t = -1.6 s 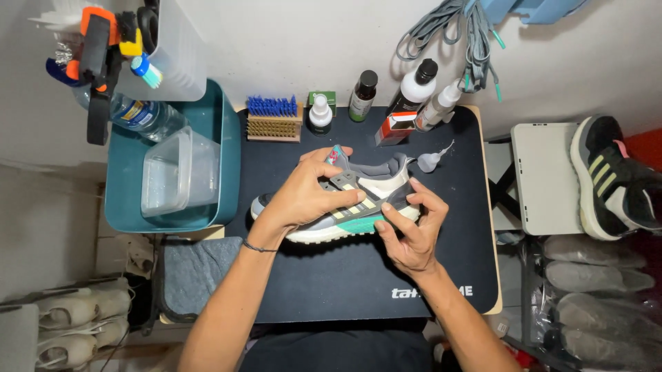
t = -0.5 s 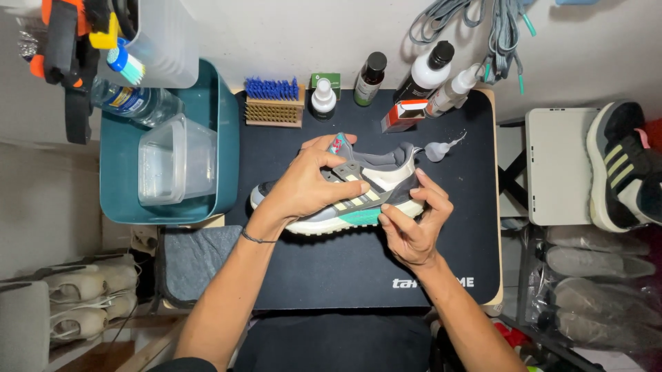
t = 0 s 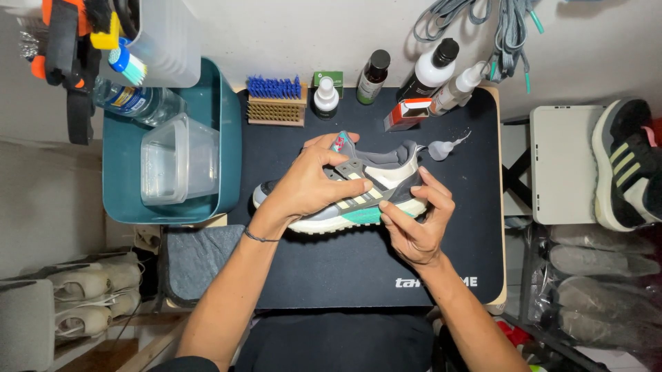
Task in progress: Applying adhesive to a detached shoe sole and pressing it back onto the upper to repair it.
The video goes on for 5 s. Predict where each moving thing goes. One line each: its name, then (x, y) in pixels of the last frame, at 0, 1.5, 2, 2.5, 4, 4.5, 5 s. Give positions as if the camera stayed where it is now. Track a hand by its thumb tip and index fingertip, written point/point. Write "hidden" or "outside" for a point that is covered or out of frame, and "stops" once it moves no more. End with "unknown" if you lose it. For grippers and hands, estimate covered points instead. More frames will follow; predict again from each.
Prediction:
right hand: (384, 213)/(382, 204) (371, 220)/(383, 202) stops

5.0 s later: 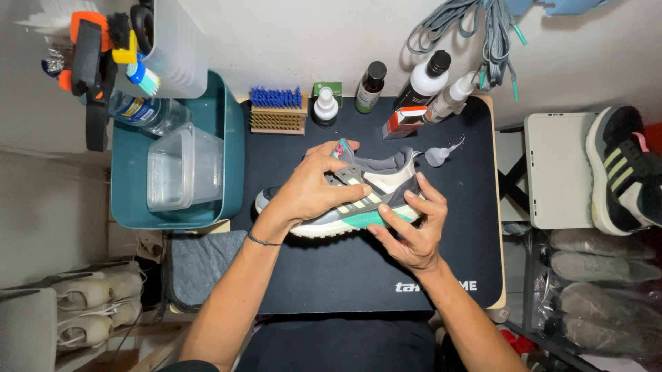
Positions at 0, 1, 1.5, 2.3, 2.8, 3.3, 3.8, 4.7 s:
left hand: (368, 194)/(362, 185) (368, 193)/(362, 186) (368, 193)/(362, 187) (370, 189)/(366, 176) (369, 188)/(368, 171) (373, 191)/(375, 177) (370, 193)/(373, 186) (350, 152)/(358, 130)
right hand: (371, 223)/(381, 209) (371, 222)/(381, 208) (370, 223)/(381, 207) (368, 224)/(391, 205) (368, 224)/(390, 203) (368, 224)/(390, 202) (369, 223)/(389, 200) (368, 224)/(397, 196)

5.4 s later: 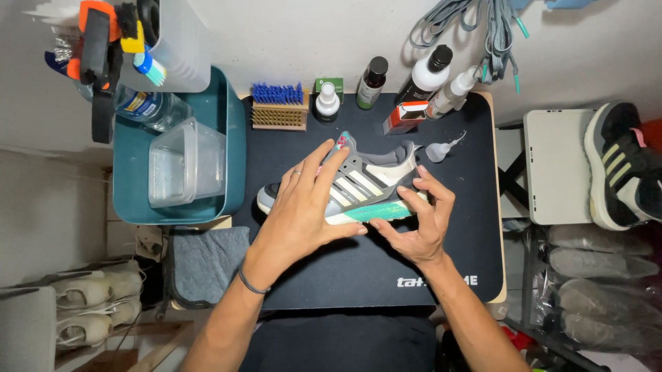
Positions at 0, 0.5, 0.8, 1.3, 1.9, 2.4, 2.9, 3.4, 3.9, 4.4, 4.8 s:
grey sneaker with teal and white sole: (346, 187) (347, 190) (348, 193) (349, 203) (338, 200) (338, 211) (350, 217) (349, 213) stops
left hand: (362, 236)/(347, 150) (355, 231)/(351, 164) (356, 230)/(349, 170) (339, 238)/(271, 202) (324, 210)/(304, 169) (324, 223)/(304, 181) (336, 228)/(329, 192) (331, 224)/(327, 191) (329, 230)/(327, 195) (330, 229)/(327, 198) (326, 227)/(326, 203)
right hand: (371, 216)/(402, 188) (375, 223)/(394, 177) (379, 226)/(393, 186) (362, 244)/(394, 214) (358, 268)/(370, 231) (372, 221)/(367, 218) (365, 234)/(362, 227) (359, 233)/(357, 226) (356, 233)/(354, 228) (358, 239)/(359, 228) (372, 241)/(368, 246)

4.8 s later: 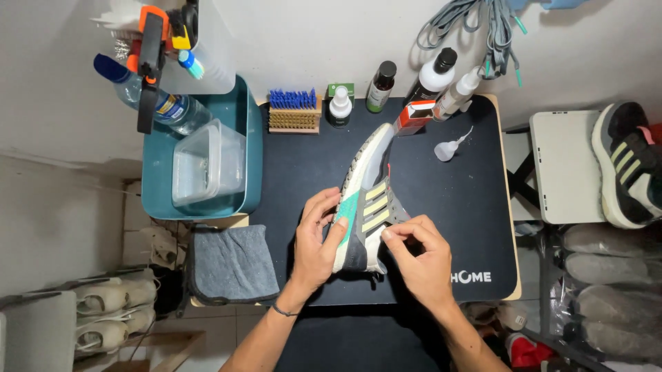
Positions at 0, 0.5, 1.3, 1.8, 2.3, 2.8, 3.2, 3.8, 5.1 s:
left hand: (343, 219)/(343, 197) (344, 218)/(343, 198) (362, 224)/(347, 203) (362, 223)/(347, 204) (359, 217)/(346, 203) (359, 216)/(344, 205) stops
right hand: (388, 232)/(385, 237) (380, 231)/(377, 233) (377, 221)/(370, 223) stops

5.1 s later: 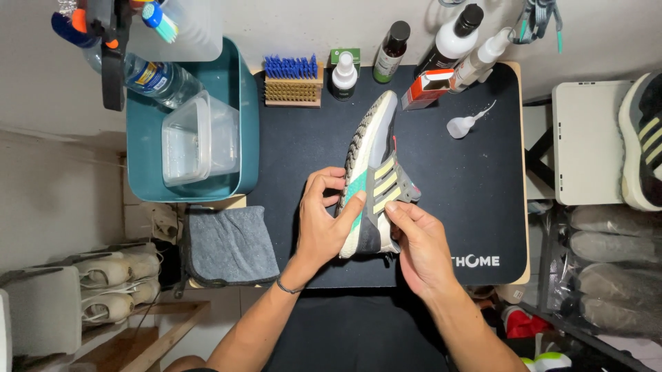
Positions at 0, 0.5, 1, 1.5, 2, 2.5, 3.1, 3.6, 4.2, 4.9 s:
grey sneaker with teal and white sole: (374, 180) (375, 179) (382, 181) (385, 179) (386, 179) (388, 179) (389, 177) (388, 180) (379, 180) (380, 180)
left hand: (364, 196)/(346, 189) (357, 196)/(344, 190) (362, 197)/(352, 195) (366, 198)/(355, 197) (371, 204)/(354, 199) (376, 208)/(356, 200) (379, 210)/(356, 198) (373, 208)/(356, 197) (367, 201)/(348, 187) (367, 201)/(349, 187)
right hand: (382, 203)/(376, 205) (393, 202)/(394, 204) (440, 194)/(427, 196) (420, 194)/(425, 169) (406, 201)/(426, 165) (410, 200)/(431, 164) (405, 203)/(431, 165) (427, 194)/(443, 190) (391, 205)/(390, 197) (394, 202)/(396, 199)

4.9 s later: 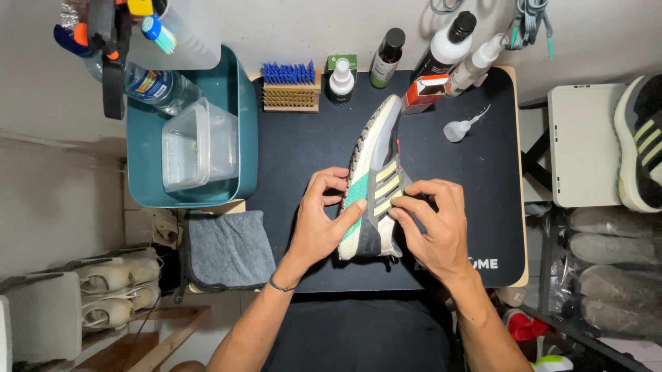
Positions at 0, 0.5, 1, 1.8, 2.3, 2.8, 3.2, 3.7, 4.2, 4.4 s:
grey sneaker with teal and white sole: (378, 184) (377, 184) (379, 183) (378, 183) (378, 183) (378, 183) (385, 183) (388, 193) (380, 197) (379, 194)
left hand: (365, 205)/(347, 191) (365, 202)/(349, 193) (370, 202)/(352, 194) (370, 202)/(350, 194) (369, 203)/(351, 194) (368, 203)/(350, 194) (366, 203)/(354, 195) (382, 223)/(369, 207) (385, 230)/(379, 223) (379, 224)/(375, 214)
right hand: (392, 206)/(394, 202) (391, 218)/(396, 207) (385, 211)/(383, 212) (387, 214)/(382, 217) (388, 208)/(382, 213) (389, 211)/(388, 223) (428, 198)/(436, 189) (446, 179)/(434, 162) (429, 161)/(417, 148) (421, 158)/(415, 143)

